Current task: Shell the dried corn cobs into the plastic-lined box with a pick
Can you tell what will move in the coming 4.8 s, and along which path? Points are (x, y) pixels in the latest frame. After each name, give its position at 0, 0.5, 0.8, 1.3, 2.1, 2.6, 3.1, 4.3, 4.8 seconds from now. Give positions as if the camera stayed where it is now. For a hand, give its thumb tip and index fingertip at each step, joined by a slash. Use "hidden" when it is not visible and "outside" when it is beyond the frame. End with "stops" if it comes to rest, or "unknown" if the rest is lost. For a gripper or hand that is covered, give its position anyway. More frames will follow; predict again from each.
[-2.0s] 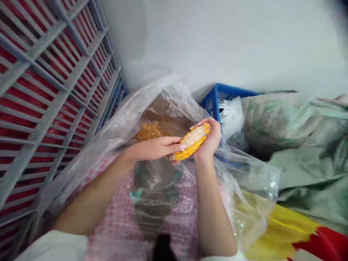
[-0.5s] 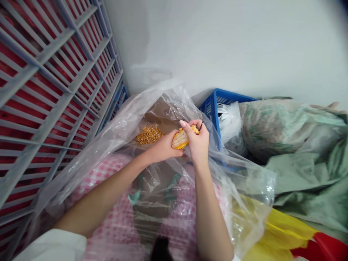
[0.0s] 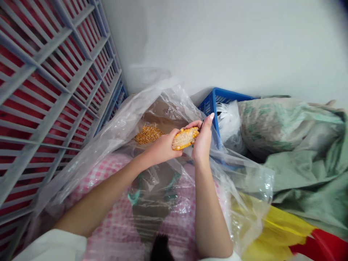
partly shelled yellow corn cob: (185, 138) (183, 135) (179, 129) (167, 126) (169, 129) (162, 123) (167, 127) (177, 148) (176, 145)
metal pick with green handle: (200, 130) (199, 127) (199, 139) (192, 131) hidden hidden hidden (194, 124) (189, 123)
left hand: (184, 153)/(183, 136) (180, 149)/(179, 132) (182, 142)/(176, 124) (167, 114)/(175, 125) (169, 118)/(172, 127) (153, 109)/(168, 126) (162, 115)/(172, 126) (180, 130)/(185, 145) (175, 129)/(181, 143)
right hand: (212, 118)/(188, 129) (219, 115)/(193, 123) (202, 119)/(203, 126) (193, 124)/(182, 133) (176, 135)/(178, 150) (176, 133)/(176, 144) (173, 137)/(176, 150) (185, 119)/(187, 131) (181, 120)/(182, 133)

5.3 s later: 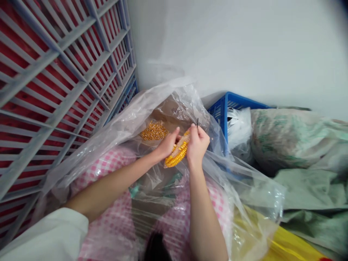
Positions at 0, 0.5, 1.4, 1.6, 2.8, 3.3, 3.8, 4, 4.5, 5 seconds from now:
partly shelled yellow corn cob: (178, 151) (180, 147) (190, 145) (190, 144) (189, 146) (195, 147) (193, 148) (188, 149) (187, 150) (179, 154)
metal pick with green handle: (197, 125) (199, 127) (209, 124) (212, 124) (216, 127) (215, 128) (214, 128) (214, 129) (215, 131) hidden
right hand: (193, 124)/(190, 136) (195, 124)/(193, 136) (210, 123)/(205, 132) (205, 121)/(203, 132) (209, 124)/(205, 133) unknown

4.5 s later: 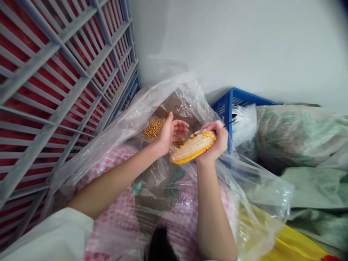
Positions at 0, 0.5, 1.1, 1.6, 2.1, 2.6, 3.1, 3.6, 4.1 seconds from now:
partly shelled yellow corn cob: (193, 148) (184, 152) (197, 143) (191, 139) (180, 123) (170, 107) (170, 108) (171, 109) (178, 113)
metal pick with green handle: (223, 128) hidden hidden hidden (184, 151) (132, 184) (124, 186) hidden hidden
left hand: (173, 112)/(187, 127) (179, 118)/(197, 126) (196, 128)/(203, 144) (191, 123)/(200, 134) unknown
right hand: (217, 124)/(208, 134) (206, 126)/(197, 135) (228, 115)/(209, 124) (214, 115)/(198, 121) (170, 146)/(167, 148) (132, 189)/(120, 189) (129, 187)/(127, 186) (153, 160)/(149, 158) (191, 124)/(180, 127)

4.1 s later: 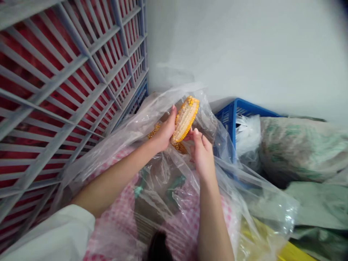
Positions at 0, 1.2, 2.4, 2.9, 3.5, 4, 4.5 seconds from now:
partly shelled yellow corn cob: (185, 120) (180, 136) (182, 135) (178, 138) (178, 136) (178, 138) (186, 135)
left hand: (174, 105)/(189, 116) (163, 104)/(183, 125) (176, 111)/(187, 122) (173, 112)/(184, 121) (165, 117)/(174, 120) (170, 117)/(176, 119) (179, 114)/(184, 114)
right hand: (197, 131)/(186, 133) (174, 139)/(179, 149) (180, 135)/(181, 149) (174, 141)/(184, 147) (180, 135)/(181, 147) (181, 136)/(184, 146) (191, 133)/(182, 139)

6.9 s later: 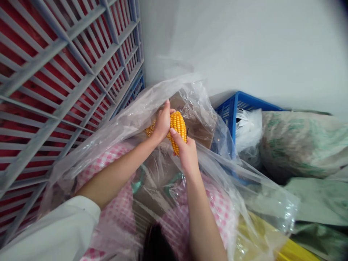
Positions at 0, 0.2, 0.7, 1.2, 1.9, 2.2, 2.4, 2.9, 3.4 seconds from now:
partly shelled yellow corn cob: (178, 131) (179, 132) (187, 131) (181, 130) (183, 129) (183, 132) (183, 133) (183, 136) (183, 136)
left hand: (167, 100)/(177, 109) (167, 101)/(175, 112) (168, 96)/(178, 111) (172, 105)/(175, 122) (177, 101)/(181, 122) (176, 105)/(181, 125) (179, 107)/(179, 127) (179, 109)/(178, 128) (179, 111)/(178, 130)
right hand: (173, 131)/(172, 141) (174, 131)/(173, 141) (190, 126)/(179, 134) (188, 126)/(175, 136) (190, 127)/(176, 130) (182, 127)/(175, 132) (185, 126)/(176, 129) (189, 127)/(179, 123) (189, 127)/(177, 127)

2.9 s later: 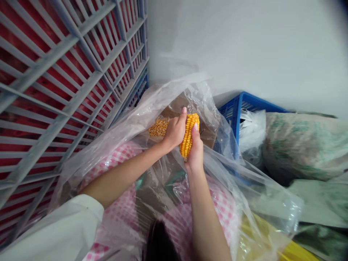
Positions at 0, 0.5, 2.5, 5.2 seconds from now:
partly shelled yellow corn cob: (189, 135) (189, 135) (176, 129) hidden
left hand: (186, 108)/(184, 127) (186, 110)/(183, 129) (170, 105)/(180, 112) unknown
right hand: (195, 126)/(185, 122) (195, 127)/(183, 126) (204, 124)/(190, 135) (182, 136)/(177, 139)

